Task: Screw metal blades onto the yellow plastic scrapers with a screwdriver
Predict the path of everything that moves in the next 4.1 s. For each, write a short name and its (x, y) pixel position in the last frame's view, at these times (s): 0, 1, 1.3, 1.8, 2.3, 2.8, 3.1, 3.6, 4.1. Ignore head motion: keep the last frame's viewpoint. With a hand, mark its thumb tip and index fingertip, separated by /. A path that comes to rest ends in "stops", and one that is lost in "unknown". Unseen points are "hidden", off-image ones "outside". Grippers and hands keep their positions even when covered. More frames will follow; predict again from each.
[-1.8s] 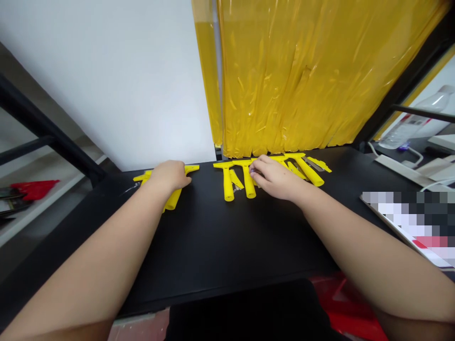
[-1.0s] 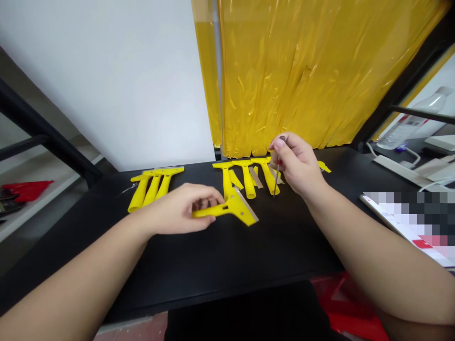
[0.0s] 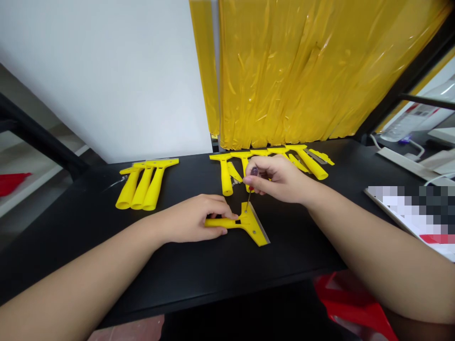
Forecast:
left hand: (224, 232)/(237, 226) (227, 229)/(238, 223) (226, 229)/(239, 222) (226, 229)/(239, 222) (226, 229)/(239, 222) (222, 228)/(240, 184) (222, 226)/(249, 195) (221, 224)/(254, 196) (238, 223)/(242, 211)
right hand: (240, 186)/(252, 185) (240, 186)/(249, 191) (242, 189)/(247, 192) (240, 187)/(250, 186) (247, 184)/(257, 173) (247, 183)/(253, 174) (245, 174)/(241, 179) (249, 155)/(256, 168) (243, 161)/(238, 177)

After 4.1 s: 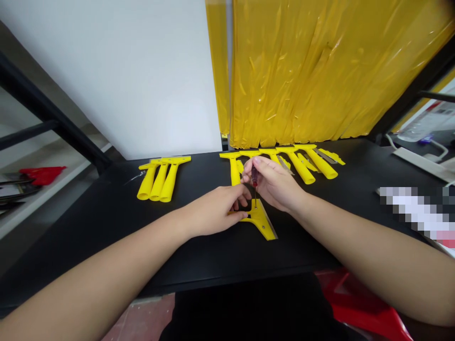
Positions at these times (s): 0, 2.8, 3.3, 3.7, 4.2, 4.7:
yellow plastic scraper: (250, 217) (222, 219) (222, 219) (222, 219) (222, 219) (228, 217)
small screwdriver: (255, 184) (244, 181) (243, 180) (241, 180) (241, 180) (242, 186)
left hand: (246, 215)/(250, 205) (251, 188)/(249, 174) (245, 184)/(247, 172) (247, 188)/(247, 174) (250, 189)/(238, 177) (230, 224)/(233, 205)

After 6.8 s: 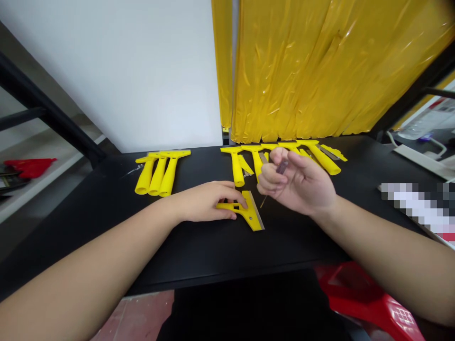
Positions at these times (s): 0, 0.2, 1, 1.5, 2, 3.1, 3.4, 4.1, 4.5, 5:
yellow plastic scraper: (238, 209) (238, 209) (238, 209) (238, 209) (238, 209) (238, 209) (238, 209) (238, 209) (237, 209) (226, 203)
small screwdriver: (274, 180) (267, 188) (261, 202) (261, 202) (265, 198) (259, 194) (261, 191) (266, 194) (264, 192) (273, 174)
left hand: (236, 218)/(247, 211) (235, 218)/(244, 214) (236, 219)/(242, 214) (236, 218)/(242, 215) (238, 218)/(243, 213) (237, 218)/(244, 212) (237, 218)/(243, 213) (237, 219)/(243, 213) (236, 218)/(244, 213) (224, 213)/(227, 202)
right hand: (287, 146)/(283, 163) (273, 164)/(270, 180) (255, 204)/(269, 197) (261, 192)/(250, 207) (267, 173)/(267, 203) (264, 176)/(262, 189) (267, 168)/(262, 184) (270, 163)/(264, 196) (265, 165)/(254, 196) (308, 132)/(276, 156)

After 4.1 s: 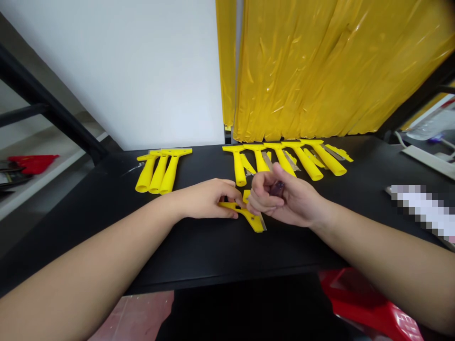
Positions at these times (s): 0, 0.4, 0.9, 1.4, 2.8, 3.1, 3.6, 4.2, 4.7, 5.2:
yellow plastic scraper: (240, 209) (239, 209) (227, 203) (191, 186) (197, 165) (198, 161) (207, 162) (208, 158) (217, 185) (270, 156)
small screwdriver: (269, 194) (267, 192) (276, 174) (275, 172) (278, 174) (279, 174) (279, 175) (279, 174) (271, 179) (286, 166)
metal scraper blade: hidden hidden (247, 209) (226, 164) (217, 152) (221, 150) (225, 161) (230, 172) stops
left hand: (239, 219)/(245, 213) (238, 218)/(246, 213) (225, 213)/(228, 201) (213, 183)/(213, 176) (204, 162)/(203, 150) (206, 163)/(212, 156) (208, 164)/(216, 162) (203, 161)/(212, 159) (228, 167)/(224, 145) (246, 175)/(245, 173)
right hand: (275, 162)/(267, 197) (269, 164)/(257, 197) (315, 130)/(281, 155) (306, 138)/(280, 159) (311, 143)/(279, 168) (312, 143)/(279, 168) (313, 145)/(278, 170) (306, 146)/(278, 168) (252, 188)/(253, 176) (261, 175)/(262, 171)

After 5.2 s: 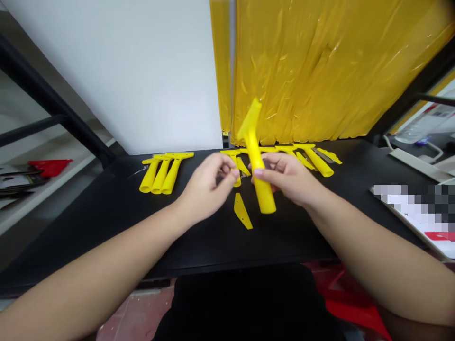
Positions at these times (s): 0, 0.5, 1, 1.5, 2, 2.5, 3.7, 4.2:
yellow plastic scraper: (257, 159) (269, 145) (264, 150) (264, 152) (264, 152) (263, 152) (263, 153) (257, 159)
yellow clamp plate: (242, 211) (224, 207) (211, 176) (217, 169) (211, 167) (204, 165) (219, 164) (217, 166)
left hand: (238, 175)/(237, 174) (227, 223)/(230, 221) (216, 186)/(214, 184) (222, 177)/(216, 170) (216, 175)/(215, 166) (198, 171)/(202, 166) (221, 169)/(219, 170) (227, 158)/(230, 163)
right hand: (248, 175)/(251, 172) (260, 156)/(262, 155) (255, 165)/(257, 159) (254, 165)/(257, 159) (255, 163)/(257, 159) (256, 163)/(257, 160) (256, 164)/(258, 162) (249, 171)/(257, 167)

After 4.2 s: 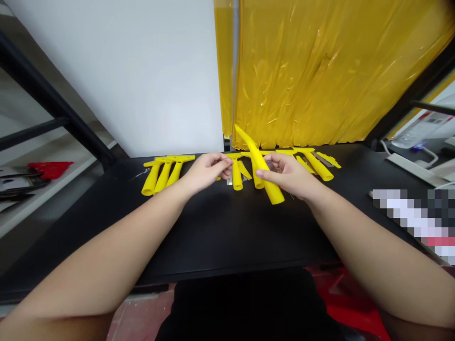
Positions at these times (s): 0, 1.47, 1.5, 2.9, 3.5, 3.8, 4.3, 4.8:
yellow plastic scraper: (259, 164) (204, 166) (204, 166) (216, 171) stops
small screwdriver: (272, 166) (272, 164) (272, 164) (272, 165) (290, 154) (290, 155) (309, 152) (309, 150)
yellow plastic scraper: (175, 173) (175, 173) (175, 173) (175, 173) (175, 173) (175, 176) (174, 180) (171, 161)
left hand: (230, 162)/(232, 167) (205, 172)/(210, 167) (206, 173)/(211, 167) (219, 174)/(214, 164) (197, 163)/(197, 160) (199, 168)/(199, 167) (188, 165)/(183, 160) (183, 161)/(171, 151)
right hand: (252, 175)/(259, 171) (258, 169)/(268, 162) (258, 169)/(268, 162) (258, 170)/(268, 163) (282, 145)/(286, 149) (280, 145)/(282, 150) (299, 132)/(300, 141) (307, 125)/(303, 137)

